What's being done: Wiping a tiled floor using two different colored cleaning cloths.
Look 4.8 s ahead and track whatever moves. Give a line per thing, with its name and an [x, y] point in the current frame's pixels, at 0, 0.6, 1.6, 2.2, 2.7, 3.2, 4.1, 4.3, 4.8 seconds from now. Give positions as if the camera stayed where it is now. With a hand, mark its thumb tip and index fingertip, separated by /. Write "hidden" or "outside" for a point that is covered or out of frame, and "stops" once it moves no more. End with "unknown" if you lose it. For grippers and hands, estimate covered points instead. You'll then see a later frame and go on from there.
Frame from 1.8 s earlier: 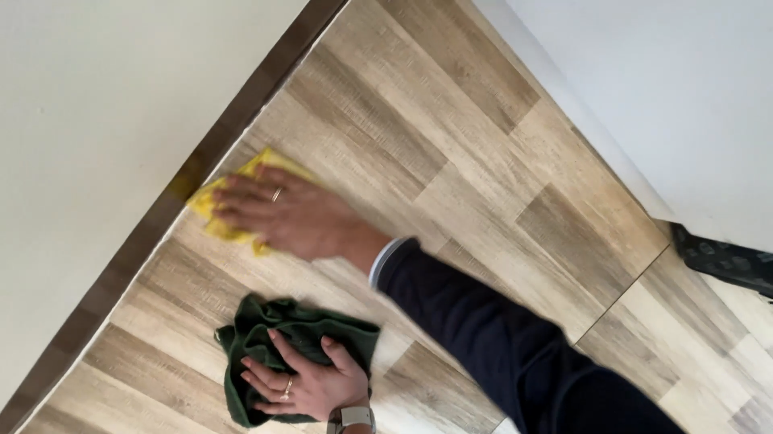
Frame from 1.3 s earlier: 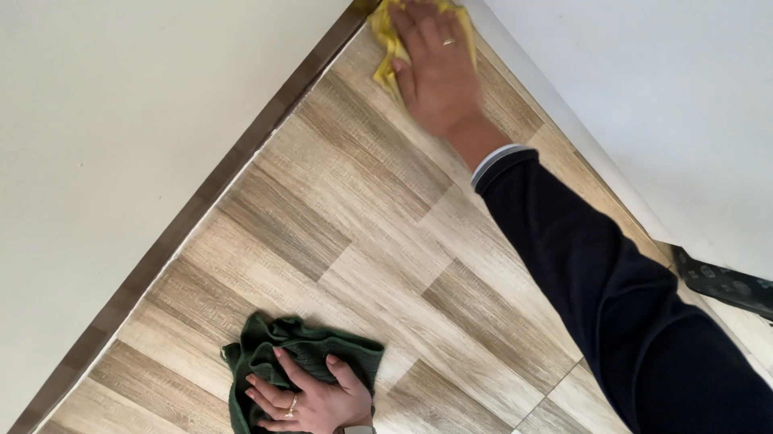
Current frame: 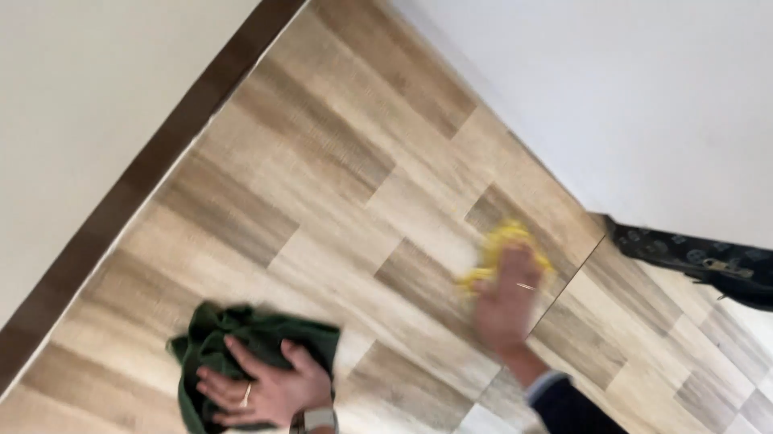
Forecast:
yellow cleaning cloth: [507, 263] [330, 274] [483, 323] outside [465, 342] [429, 295] outside outside outside
dark green cleaning cloth: [254, 364] [253, 374] outside outside outside outside outside outside outside
left hand: [281, 342]/[226, 342] [284, 348]/[225, 341] outside outside outside outside outside outside outside
right hand: [470, 277]/[501, 242] [312, 303]/[307, 257] [466, 344]/[464, 313] outside [463, 344]/[468, 325] [417, 319]/[418, 282] outside stops

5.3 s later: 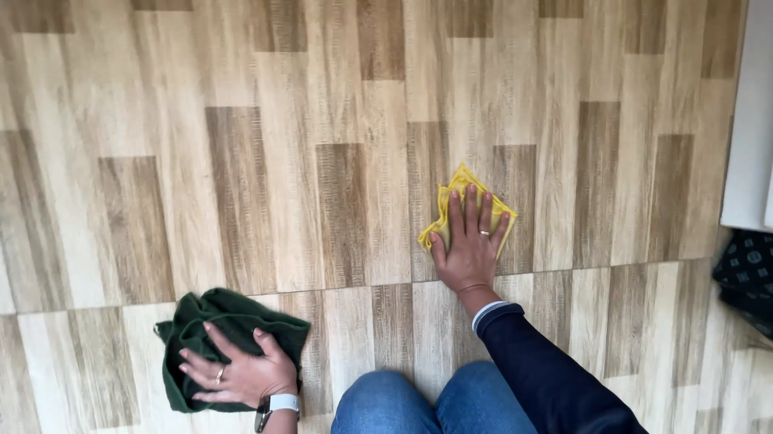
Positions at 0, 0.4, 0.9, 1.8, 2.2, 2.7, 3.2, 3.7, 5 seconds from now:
yellow cleaning cloth: [467, 215] [466, 213] [469, 216] [180, 241] [480, 215] [233, 242] [330, 181] [382, 275] [245, 220]
dark green cleaning cloth: [232, 350] [232, 351] [234, 351] [219, 358] [220, 348] [220, 352] [224, 349] [214, 356] outside
left hand: [257, 328]/[206, 327] [257, 329]/[205, 326] [256, 330]/[209, 327] [245, 330]/[206, 327] [245, 332]/[202, 326] [247, 333]/[209, 329] [247, 331]/[205, 326] [245, 338]/[201, 327] outside
right hand: [432, 232]/[456, 192] [434, 232]/[457, 191] [436, 231]/[458, 192] [176, 265]/[163, 225] [451, 206]/[488, 188] [227, 276]/[216, 236] [313, 201]/[334, 169] [361, 296]/[371, 254] [238, 237]/[239, 199]

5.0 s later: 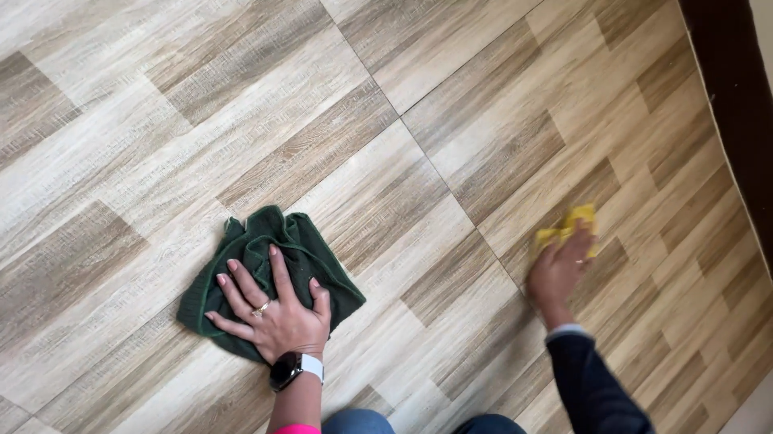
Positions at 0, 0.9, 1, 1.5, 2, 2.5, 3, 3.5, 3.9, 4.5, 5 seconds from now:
yellow cleaning cloth: [569, 235] [318, 177] [320, 206] [287, 128] [455, 79] [427, 66] [185, 157] [417, 180] [503, 158] [488, 303] [412, 173]
right hand: [549, 237]/[575, 220] [310, 206]/[314, 157] [316, 241]/[307, 193] [268, 157]/[275, 106] [424, 99]/[445, 60] [397, 87]/[418, 43] [189, 198]/[162, 143] [397, 208]/[415, 168] [483, 183]/[500, 146] [458, 317]/[480, 284] [390, 200]/[410, 158]

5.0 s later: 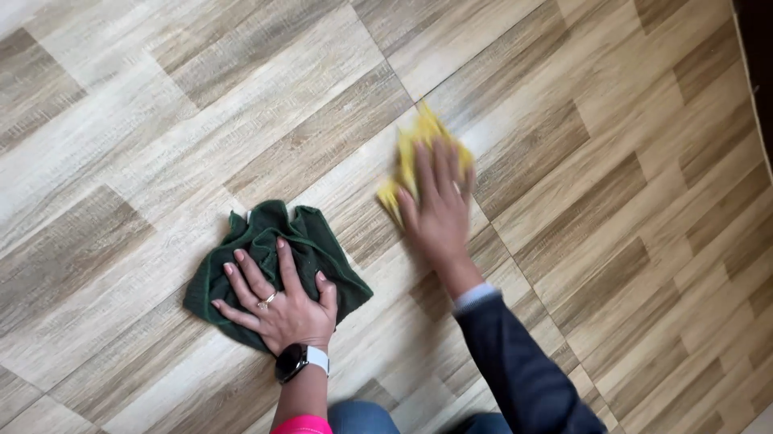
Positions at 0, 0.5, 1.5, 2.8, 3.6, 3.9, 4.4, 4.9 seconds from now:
yellow cleaning cloth: [426, 163] [497, 253] [471, 257] [520, 275] [519, 273] [518, 277] [517, 275] [234, 294]
dark green cleaning cloth: [275, 275] [276, 274] [281, 273] [349, 267] [92, 326] [51, 422] [38, 424] [18, 423]
left hand: [315, 272]/[281, 242] [315, 271]/[281, 241] [318, 271]/[282, 240] [386, 280]/[373, 236] [152, 303]/[79, 285] [86, 385]/[3, 400] [71, 389]/outside [49, 396]/outside
right hand: [402, 191]/[425, 147] [470, 257]/[514, 240] [439, 266]/[481, 246] [486, 267]/[528, 253] [494, 268]/[532, 254] [495, 269]/[533, 254] [497, 269]/[533, 253] [228, 325]/[235, 280]

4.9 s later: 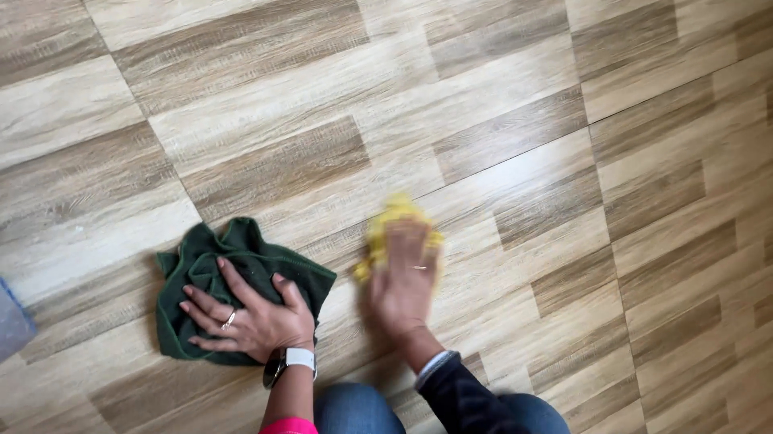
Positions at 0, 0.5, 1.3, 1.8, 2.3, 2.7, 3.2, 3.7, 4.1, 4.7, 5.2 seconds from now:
yellow cleaning cloth: [400, 241] [564, 239] [548, 193] [398, 201] [300, 61] [526, 28] [316, 117] [292, 135] [507, 48] [517, 48] [514, 34]
dark green cleaning cloth: [242, 292] [239, 294] [238, 293] [235, 291] [231, 280] [220, 270] [224, 274] [227, 275] [234, 272] [391, 33] [31, 100]
left hand: [274, 276]/[219, 266] [274, 274]/[221, 264] [273, 273]/[223, 263] [273, 272]/[220, 262] [271, 268]/[218, 262] [263, 266]/[212, 257] [266, 269]/[217, 260] [268, 267]/[218, 260] [282, 263]/[232, 257] [418, 66]/outside [52, 71]/outside
right hand: [386, 267]/[404, 229] [548, 248]/[577, 227] [526, 207]/[556, 175] [388, 230]/[386, 189] [290, 110]/[292, 54] [502, 39]/[538, 9] [309, 154]/[296, 97] [289, 166]/[274, 107] [480, 58]/[521, 25] [495, 69]/[526, 27] [489, 55]/[523, 22]

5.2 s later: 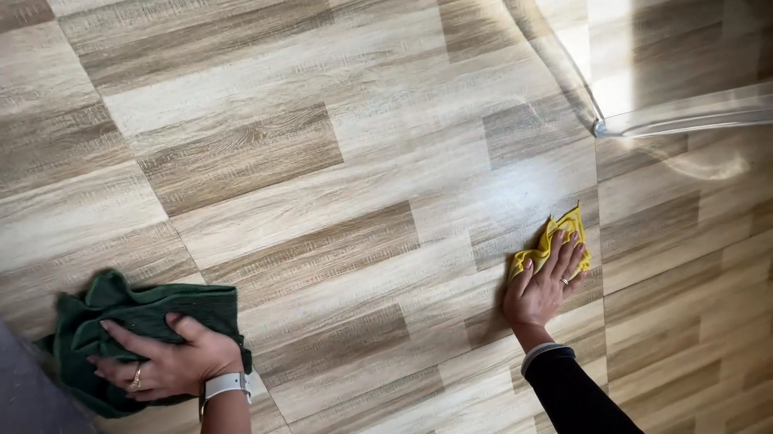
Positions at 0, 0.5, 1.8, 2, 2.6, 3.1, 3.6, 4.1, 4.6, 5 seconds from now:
yellow cleaning cloth: [552, 246] [565, 212] [269, 129] [211, 217] [33, 218] [349, 59] [226, 67] [198, 127] [540, 91] [276, 258]
dark green cleaning cloth: [147, 342] [114, 341] [115, 336] [116, 337] [110, 355] [105, 340] [97, 337] [104, 332] [96, 338] [103, 337]
left hand: [163, 316]/[101, 330] [142, 322]/[86, 328] [139, 316]/[89, 323] [141, 316]/[89, 323] [155, 315]/[105, 324] [130, 318]/[80, 327] [127, 321]/[74, 327] [129, 319]/[76, 330] [127, 321]/[75, 330] [135, 321]/[80, 329]
right hand: [527, 262]/[562, 233] [537, 207]/[579, 195] [255, 164]/[269, 107] [211, 252]/[181, 196] [19, 258]/outside [317, 83]/[351, 43] [223, 117]/[210, 46] [189, 167]/[169, 93] [520, 82]/[567, 61] [268, 292]/[256, 244]

